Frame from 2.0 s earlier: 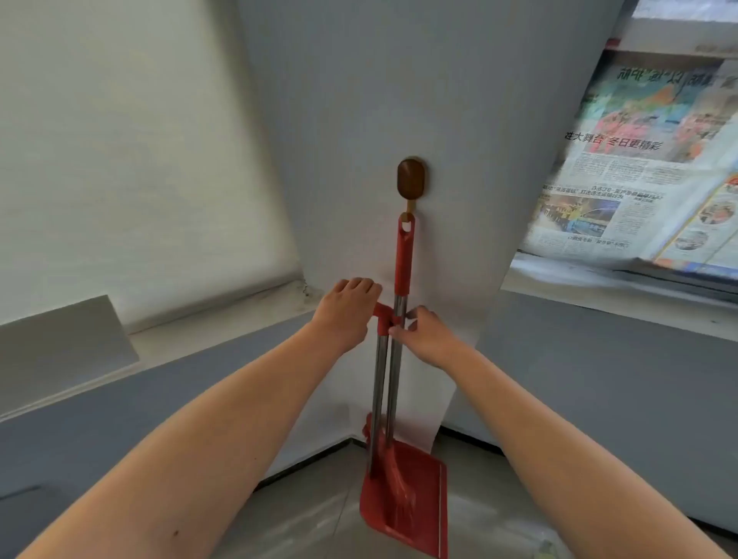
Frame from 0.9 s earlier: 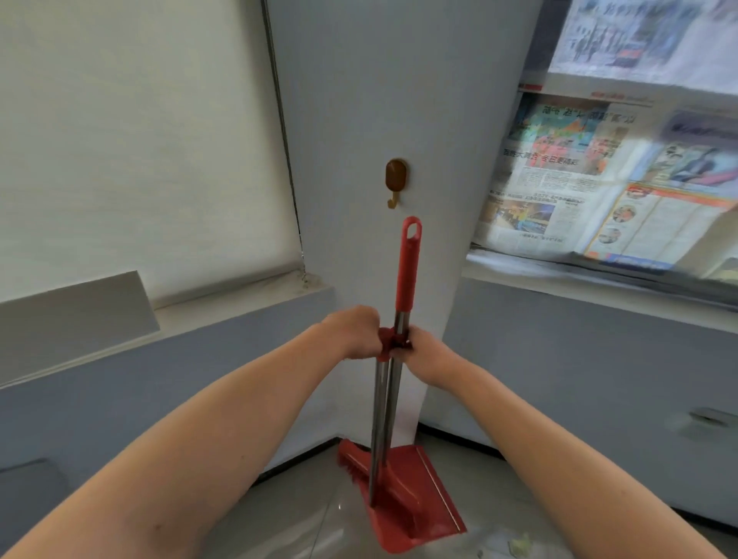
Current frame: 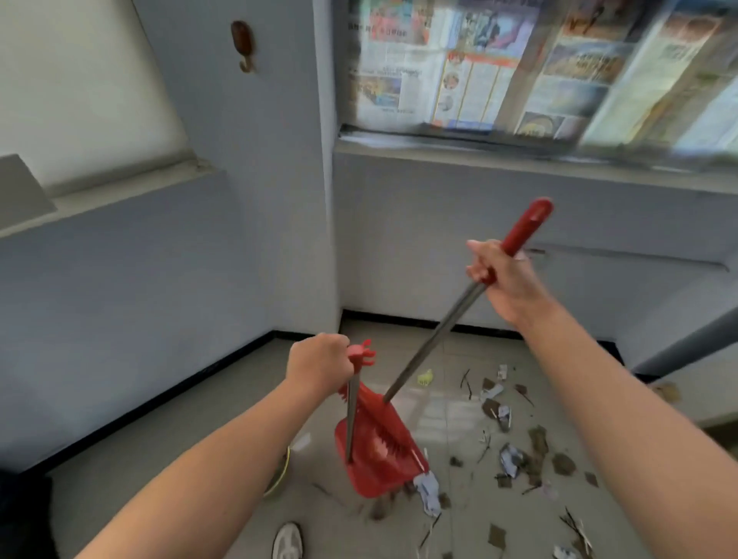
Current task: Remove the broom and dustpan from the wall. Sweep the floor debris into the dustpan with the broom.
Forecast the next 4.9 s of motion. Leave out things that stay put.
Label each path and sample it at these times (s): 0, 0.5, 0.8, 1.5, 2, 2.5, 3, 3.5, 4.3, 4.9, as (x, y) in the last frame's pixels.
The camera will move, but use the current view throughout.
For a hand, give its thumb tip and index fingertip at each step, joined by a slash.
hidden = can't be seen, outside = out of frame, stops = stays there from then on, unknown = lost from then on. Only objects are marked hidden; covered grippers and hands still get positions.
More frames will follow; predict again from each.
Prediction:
red broom with metal handle: (436, 338) (537, 447) (507, 552) outside (698, 486) (635, 399) (618, 453) (651, 482) (525, 398) (607, 516)
red long-handled dustpan: (375, 447) (468, 509) outside outside (630, 484) (623, 417) (580, 414) (570, 440) (519, 451) (545, 498)
paper, cardboard and twig debris: (507, 461) (507, 461) (507, 461) (507, 461) (507, 461) (507, 461) (532, 458) (531, 500) (531, 500) (555, 514)
left hand: (354, 355)/(336, 365) (439, 419)/(436, 417) (443, 489)/(457, 476) (532, 541)/(534, 502) (631, 424)/(605, 397) (615, 403)/(610, 388) (570, 412)/(563, 395) (551, 422)/(534, 404) (499, 455)/(483, 437) (541, 486)/(523, 460)
right hand: (466, 249)/(494, 259) (552, 373)/(524, 399) (550, 546)/(530, 529) outside outside (667, 437)/(662, 439) (675, 512)/(656, 504) (735, 553)/(711, 546) (576, 428)/(559, 426) outside

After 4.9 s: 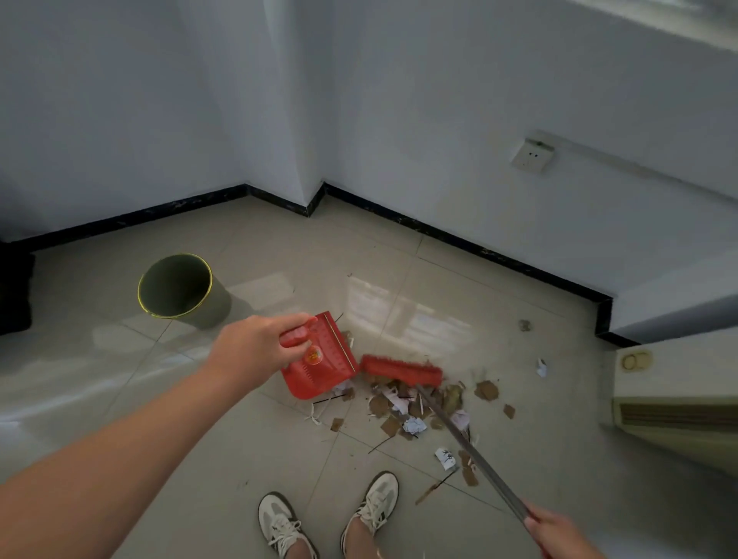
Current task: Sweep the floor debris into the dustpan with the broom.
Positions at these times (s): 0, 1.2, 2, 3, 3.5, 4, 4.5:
red broom with metal handle: (444, 421) (631, 367) (483, 433) (504, 543) (400, 417) outside outside
red long-handled dustpan: (315, 356) (573, 322) (439, 312) (417, 337) (385, 308) (410, 312) (656, 523)
paper, cardboard and twig debris: (413, 409) (556, 372) (435, 367) (413, 384) (361, 371) (362, 378) (362, 378)
left hand: (312, 342)/(315, 317) (564, 316)/(563, 301) (443, 297)/(451, 287) (405, 313)/(423, 303) (383, 294)/(402, 283) (429, 298)/(450, 285) (643, 496)/(657, 478)
right hand: (522, 531)/(515, 513) (632, 425)/(621, 417) (496, 518)/(482, 500) outside (369, 490)/(365, 474) outside outside

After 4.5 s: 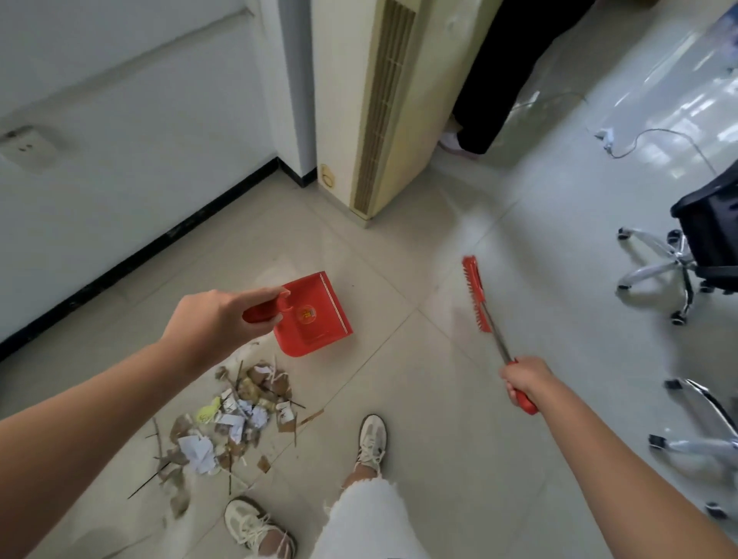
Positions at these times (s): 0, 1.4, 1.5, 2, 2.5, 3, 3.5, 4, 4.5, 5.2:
red broom with metal handle: (492, 328) (238, 451) (211, 470) (173, 434) (38, 449) (9, 549) (149, 487) outside outside (146, 506)
red long-handled dustpan: (307, 315) (35, 469) outside outside outside outside outside outside outside outside
paper, cardboard and twig debris: (228, 421) (214, 435) (206, 446) (190, 457) (190, 457) (190, 457) (218, 462) (224, 462) (224, 462) (225, 482)
left hand: (279, 317)/(282, 292) (7, 466)/(4, 430) outside outside outside outside outside outside outside outside
right hand: (511, 384)/(508, 380) (281, 501)/(271, 497) (262, 514)/(251, 508) (252, 471)/(231, 437) (137, 406)/(154, 400) (82, 479)/(98, 480) (195, 414)/(216, 394) (120, 507)/(135, 481) outside/(118, 543) (169, 396)/(171, 378)

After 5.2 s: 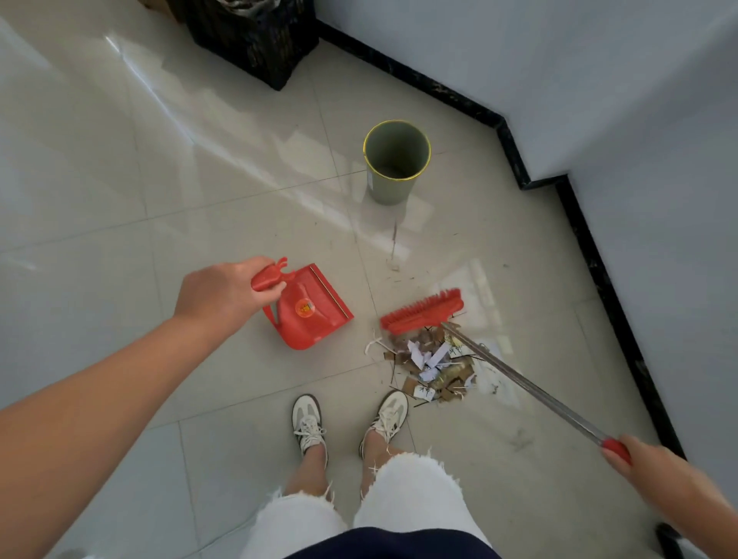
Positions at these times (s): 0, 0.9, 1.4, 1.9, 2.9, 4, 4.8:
red broom with metal handle: (490, 358) (470, 390) (570, 369) (539, 346) (484, 472) (486, 351) (414, 294)
red long-handled dustpan: (304, 308) (272, 326) (359, 329) (408, 259) (420, 249) (416, 239) (396, 217)
paper, cardboard and twig debris: (431, 364) (430, 375) (435, 357) (435, 357) (435, 357) (435, 357) (387, 313)
left hand: (285, 286)/(272, 273) (266, 296)/(254, 280) (316, 292)/(311, 272) (378, 243)/(383, 227) (414, 221)/(417, 219) (414, 213)/(410, 205) (400, 190)/(400, 185)
right hand: (602, 447)/(627, 464) (588, 480)/(609, 486) (611, 449)/(609, 479) (529, 405)/(519, 418) (454, 522)/(431, 537) (450, 394)/(441, 395) (387, 351)/(376, 358)

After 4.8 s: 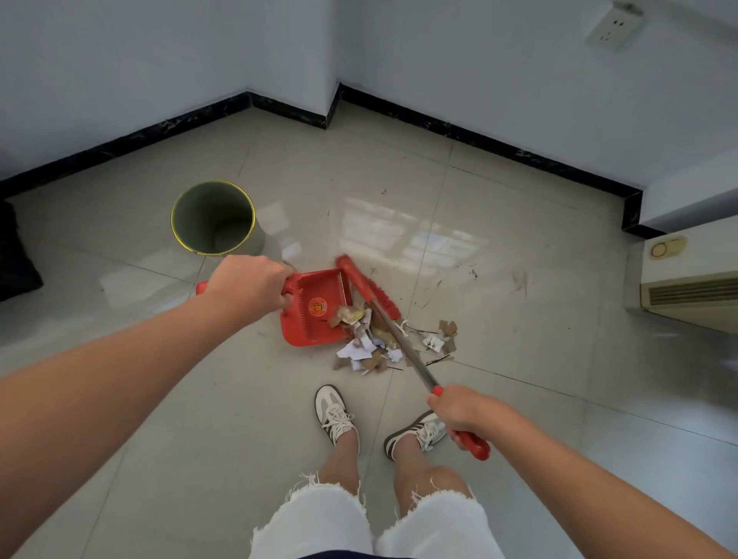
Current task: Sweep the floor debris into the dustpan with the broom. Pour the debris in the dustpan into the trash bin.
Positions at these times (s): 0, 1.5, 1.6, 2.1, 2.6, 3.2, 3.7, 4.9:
red broom with metal handle: (398, 337) (454, 448) (446, 450) (303, 503) (276, 551) (323, 514) (286, 535) outside
red long-handled dustpan: (315, 308) (249, 442) (237, 461) (198, 480) (164, 495) (90, 521) outside (51, 552)
paper, cardboard and twig debris: (371, 338) (372, 380) (367, 381) (281, 416) (240, 428) (179, 440) (147, 498) (148, 471)
crumpled yellow scrap: hidden (254, 406) (248, 424) (252, 427) hidden hidden hidden hidden
left hand: (291, 288)/(284, 282) (152, 434)/(158, 416) (149, 450)/(153, 432) (176, 461)/(156, 467) (90, 500)/(83, 494) outside outside outside
right hand: (438, 400)/(442, 419) (495, 484)/(513, 518) (484, 491)/(502, 527) outside outside outside outside outside

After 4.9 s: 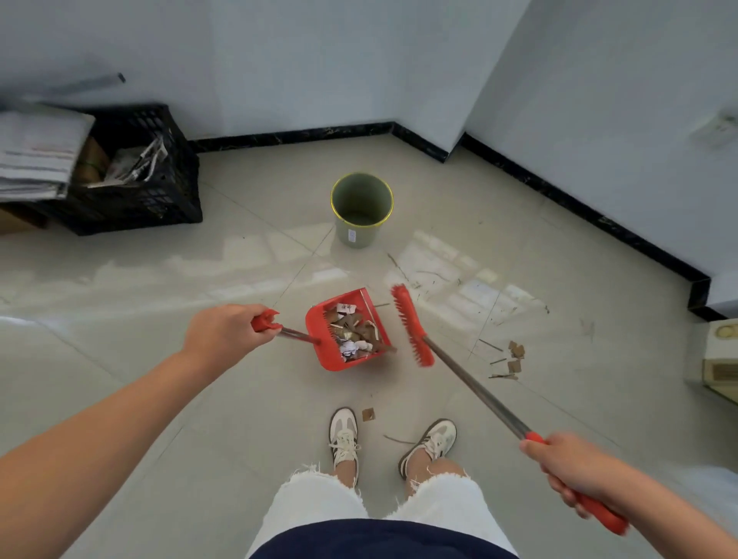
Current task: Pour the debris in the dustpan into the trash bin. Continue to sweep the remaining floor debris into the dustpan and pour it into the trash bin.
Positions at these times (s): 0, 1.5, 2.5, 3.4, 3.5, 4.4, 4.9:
red broom with metal handle: (464, 376) (564, 318) (552, 298) (563, 287) (567, 284) (440, 307) (381, 258)
red long-handled dustpan: (343, 331) (467, 188) (443, 182) (518, 170) (518, 206) (329, 297) (248, 261)
paper, cardboard and twig debris: (354, 331) (452, 181) (422, 204) (361, 210) stops
crumpled yellow scrap: hidden hidden (391, 202) (313, 248) stops
left hand: (276, 322)/(270, 315) (330, 259)/(337, 285) (365, 287)/(379, 299) (343, 246)/(341, 273) (344, 239)/(330, 272) (229, 279)/(193, 305) (82, 267)/(46, 296)
right hand: (529, 444)/(552, 470) (615, 348)/(650, 360) (600, 325)/(636, 337) (611, 310)/(643, 320) (613, 307)/(644, 317) (496, 327)/(521, 335) (425, 271)/(443, 276)

